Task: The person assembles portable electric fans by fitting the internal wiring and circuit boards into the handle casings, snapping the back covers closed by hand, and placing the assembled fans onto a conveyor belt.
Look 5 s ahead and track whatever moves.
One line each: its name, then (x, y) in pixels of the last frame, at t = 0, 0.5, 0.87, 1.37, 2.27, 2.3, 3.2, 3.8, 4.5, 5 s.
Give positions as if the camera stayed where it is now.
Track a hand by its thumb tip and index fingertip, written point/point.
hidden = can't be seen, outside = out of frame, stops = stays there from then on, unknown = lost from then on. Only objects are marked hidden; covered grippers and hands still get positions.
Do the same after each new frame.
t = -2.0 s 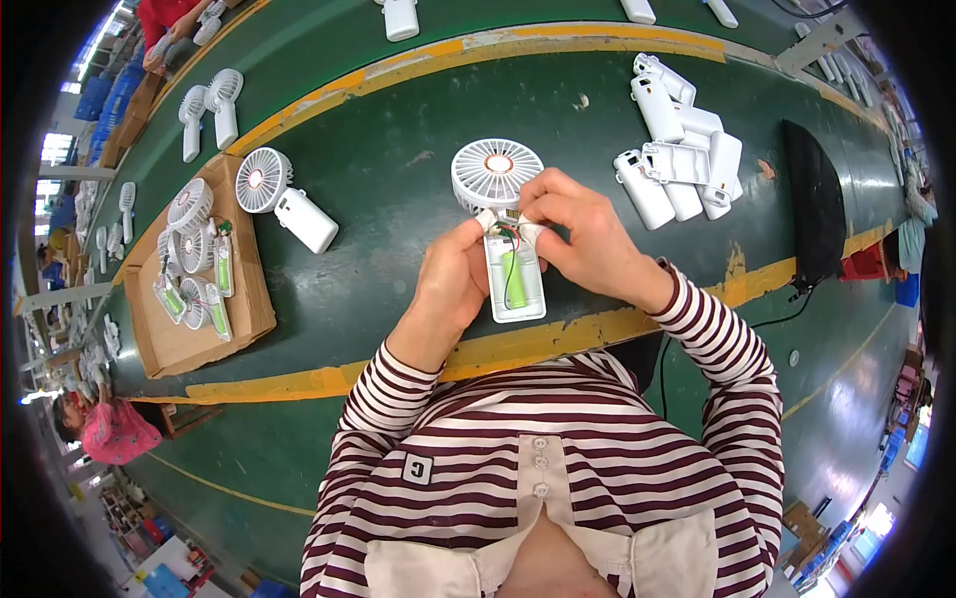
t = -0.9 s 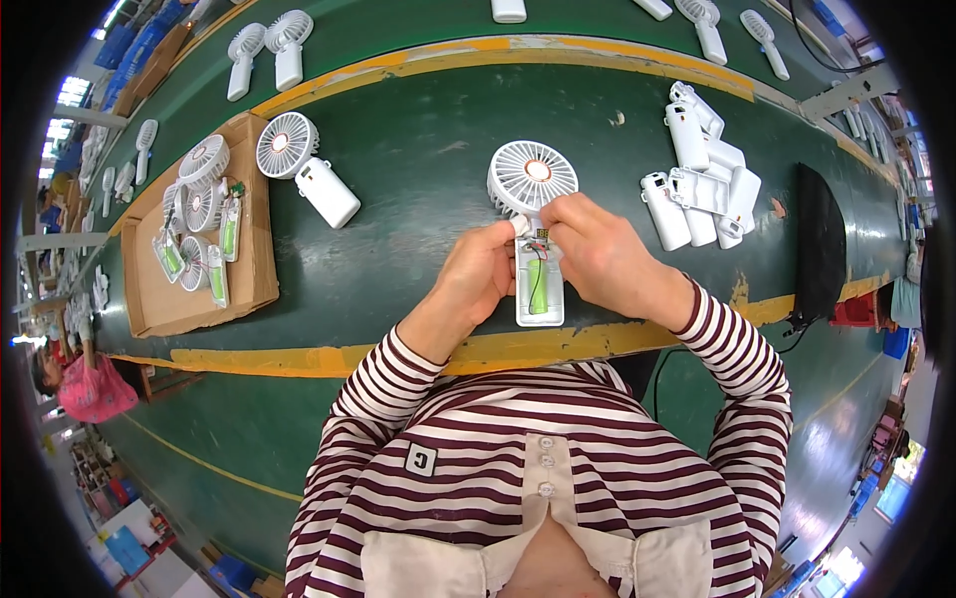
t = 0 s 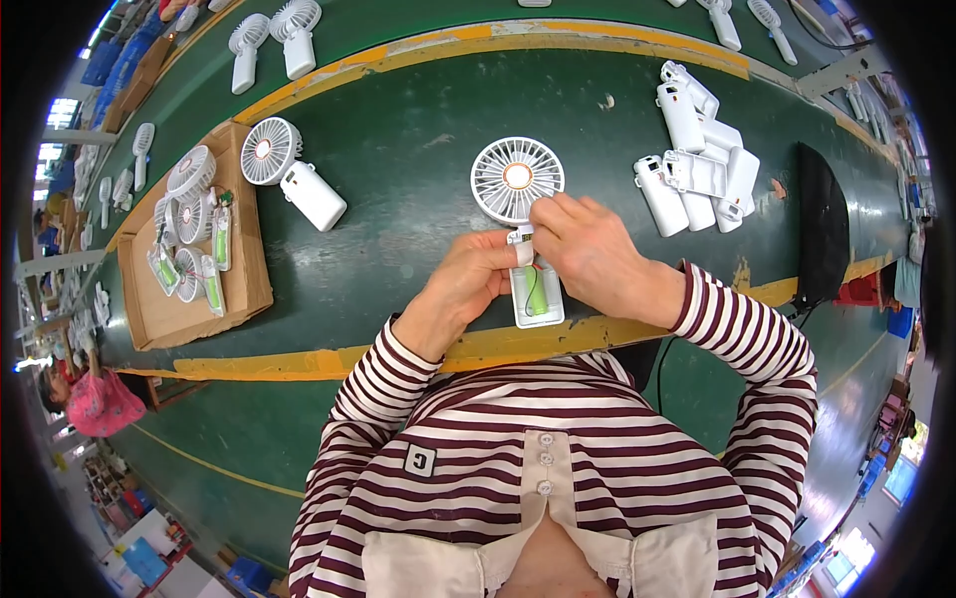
white handheld fan: (524, 229) (500, 214) (480, 199) (480, 217) (516, 222) (519, 223) (525, 218) (494, 211) (499, 163) (372, 6)
white handle back cover: (680, 118) (680, 118) (680, 118) (680, 118) (562, 263) (558, 268) (536, 258) (529, 257) (513, 217) (377, 28)
left hand: (528, 244)/(539, 243) (515, 232)/(524, 221) (509, 226)/(505, 194) (501, 234)/(511, 225) (515, 224)/(530, 226) (513, 221)/(531, 226) (526, 225)/(537, 225) (513, 233)/(526, 206) (508, 179)/(522, 162) (388, 10)/(362, 10)
right hand: (554, 257)/(553, 249) (551, 246)/(545, 225) (527, 245)/(538, 202) (642, 156)/(654, 141) (572, 283)/(589, 230) (564, 298)/(579, 247) (530, 281)/(545, 231) (508, 275)/(514, 256) (523, 232)/(506, 236) (526, 254)/(527, 232)

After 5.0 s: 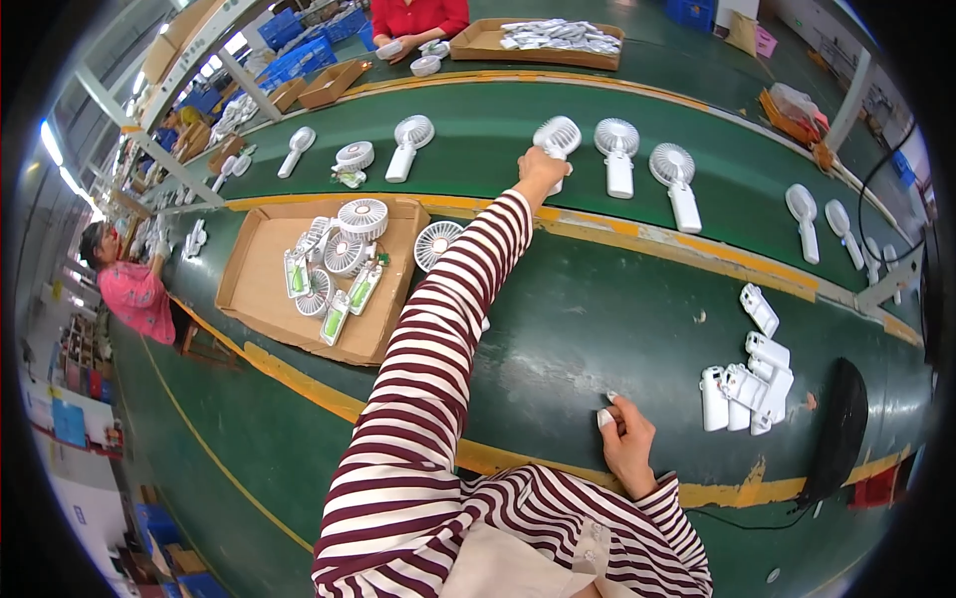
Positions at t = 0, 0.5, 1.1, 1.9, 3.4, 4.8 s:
white handheld fan: (553, 154) (607, 169) stops
white handle back cover: (551, 178) (598, 188) stops
white handheld fan: (353, 163) (366, 161) (408, 146) (694, 401) (643, 402) (631, 390)
left hand: (569, 171)/(548, 158) (359, 156)/(345, 154) (396, 151)/(399, 145) (602, 379)/(634, 333) (624, 429)/(635, 413) (617, 386)/(630, 391)
right hand: (605, 414)/(612, 398) (620, 425)/(623, 415) (619, 417)/(618, 404) (719, 411)/(749, 379) (671, 353)/(669, 336) (627, 414)/(631, 404)

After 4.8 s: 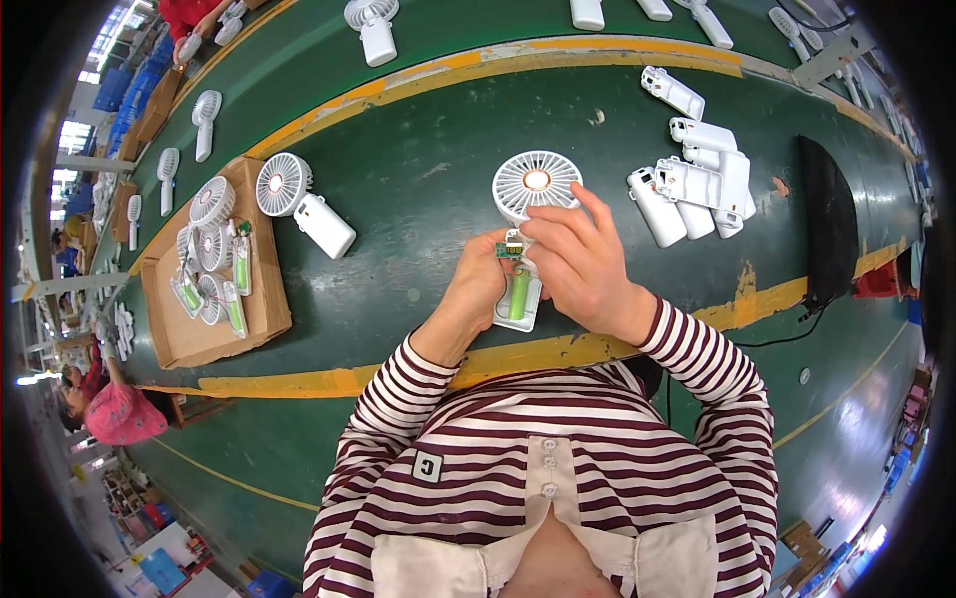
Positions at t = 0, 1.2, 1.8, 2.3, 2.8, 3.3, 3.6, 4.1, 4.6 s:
white handheld fan: (527, 235) (527, 235) (527, 236) (530, 238) (535, 241) (534, 242) (502, 212) (483, 210) (501, 210)
left hand: (520, 235)/(540, 235) (508, 225)/(542, 222) (507, 226)/(545, 223) (505, 230)/(535, 231) (537, 260)/(547, 256) (537, 247)/(552, 251) (522, 227)/(527, 215) (502, 220)/(510, 204) (519, 224)/(522, 210)
right hand: (539, 266)/(536, 253) (568, 239)/(557, 234) (562, 244)/(554, 237) (569, 258)/(549, 247) (563, 264)/(555, 253) (561, 264)/(560, 259) (549, 264)/(553, 214) (541, 254)/(554, 208) (556, 256)/(566, 201)

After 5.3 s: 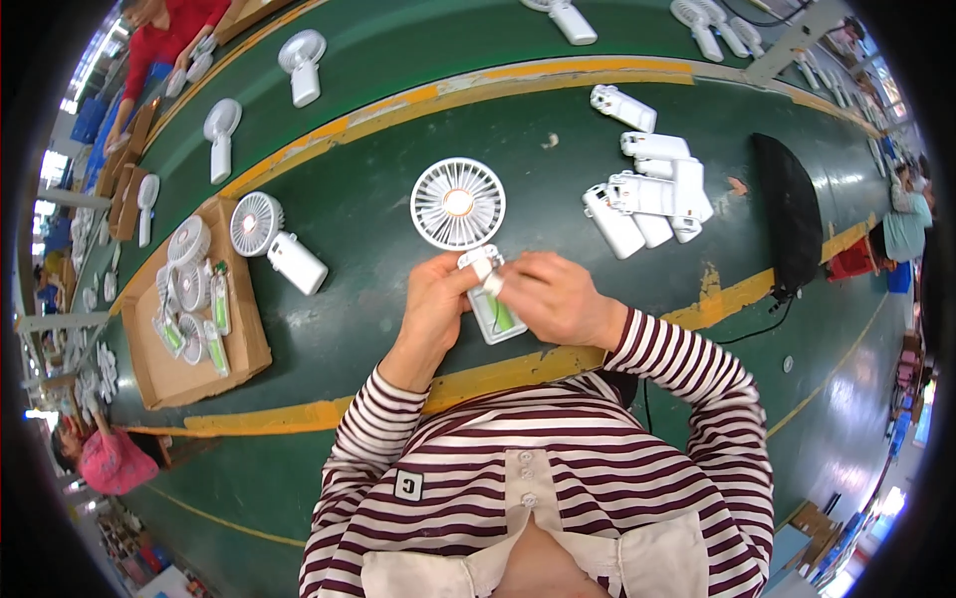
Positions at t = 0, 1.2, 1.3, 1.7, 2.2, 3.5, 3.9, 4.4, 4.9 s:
white handheld fan: (474, 248) (449, 255) (449, 255) (443, 257) (432, 253) (424, 238) (439, 240) (450, 240) (340, 122)
white handle back cover: (623, 108) (535, 247) (535, 257) (509, 263) (465, 285) (462, 276) (475, 281) (478, 280) (359, 154)
left hand: (484, 263)/(492, 255) (477, 263)/(488, 260) (478, 264)/(489, 261) (468, 254)/(487, 255) (475, 255)/(490, 252) (454, 249)/(468, 232) (470, 258)/(481, 236) (492, 268)/(493, 234) (363, 138)/(365, 132)
right hand: (516, 301)/(495, 279) (552, 272)/(548, 220) (553, 284)/(551, 233) (529, 289)/(541, 235) (485, 304)/(495, 262) (476, 297)/(488, 272) (471, 298)/(477, 276) (483, 295)/(486, 274) (486, 296)/(482, 271)

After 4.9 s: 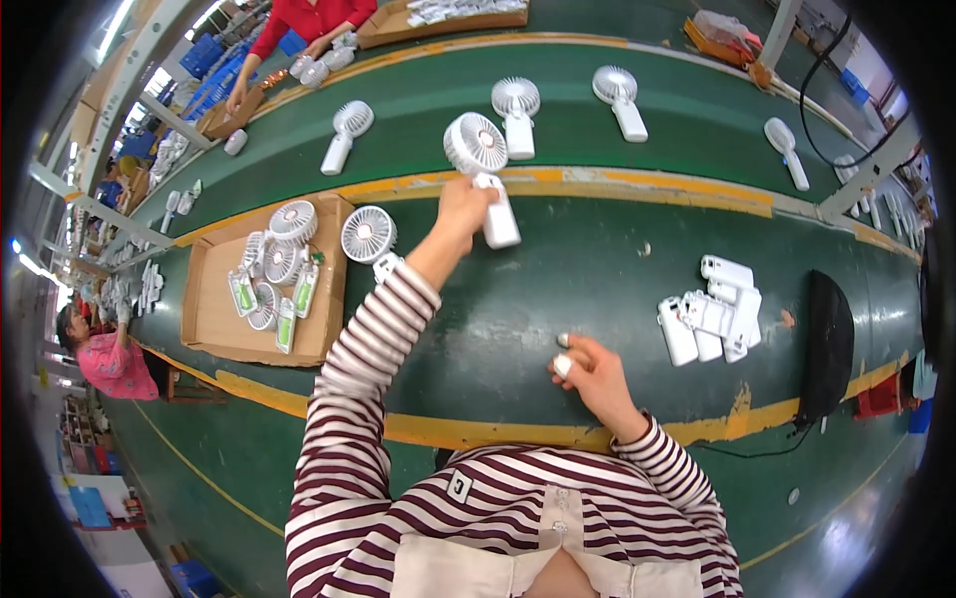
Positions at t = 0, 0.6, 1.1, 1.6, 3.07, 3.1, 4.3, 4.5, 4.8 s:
white handheld fan: (484, 176) (476, 132) stops
white handle back cover: (497, 212) (620, 183) stops
white handheld fan: (378, 253) (378, 253) (385, 257) (522, 329) (573, 346) (573, 345) (542, 332) (546, 333) (552, 330)
white handle back cover: (387, 268) (387, 268) (406, 280) (511, 362) (578, 393) (578, 391) (647, 342) stops
left hand: (492, 195)/(493, 189) (521, 185)/(500, 161) (388, 273)/(371, 273) (530, 354)/(512, 332) (576, 396)/(579, 349) (576, 394)/(578, 347) (532, 352)/(548, 340) (546, 353)/(554, 343) (540, 339)/(556, 337)
right hand: (559, 363)/(560, 342) (568, 364)/(565, 347) (490, 330)/(490, 308) (519, 251)/(532, 242) (574, 374)/(589, 353) (570, 374)/(584, 355) (566, 358)/(563, 349) (567, 359)/(565, 351) (576, 355)/(573, 347)

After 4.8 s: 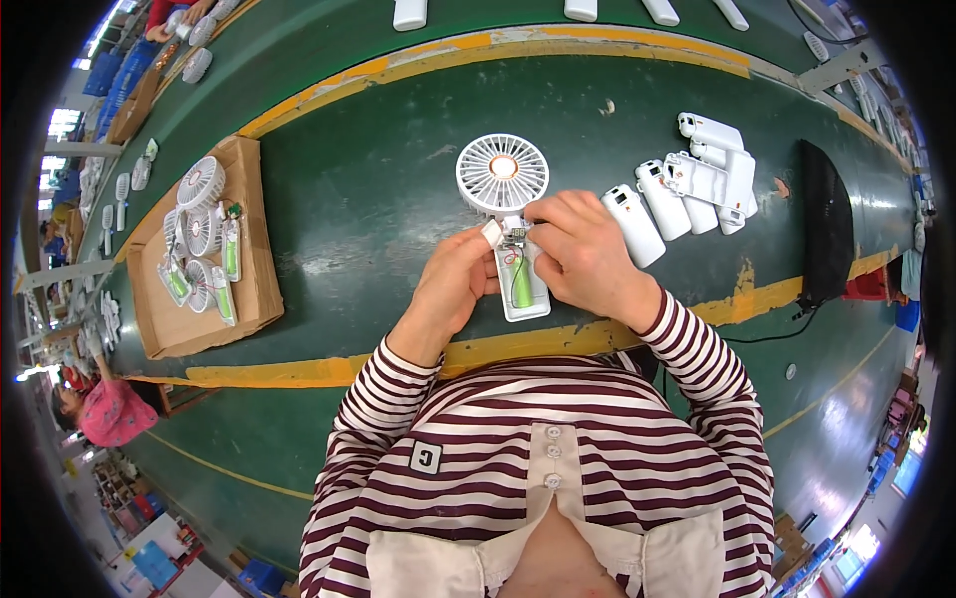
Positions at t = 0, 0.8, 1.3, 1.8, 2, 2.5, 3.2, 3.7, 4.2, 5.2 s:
white handheld fan: (511, 221) (516, 215) (515, 213) (516, 215) (516, 216) (518, 217) (515, 215) (512, 216) (504, 208) (492, 196)
left hand: (499, 234)/(519, 228) (494, 216)/(520, 221) (496, 212)/(519, 222) (501, 216)/(524, 226) (513, 222)/(528, 231) (521, 248)/(530, 238) (517, 238)/(531, 223) (518, 231)/(530, 226) (515, 219)/(525, 217) (504, 211)/(508, 199)
right hand: (548, 246)/(541, 237) (552, 228)/(546, 218) (555, 228)/(542, 216) (549, 241)/(541, 229) (545, 244)/(538, 233) (551, 246)/(541, 235) (550, 240)/(548, 233) (545, 238)/(544, 233) (543, 236)/(535, 219) (550, 249)/(558, 196)

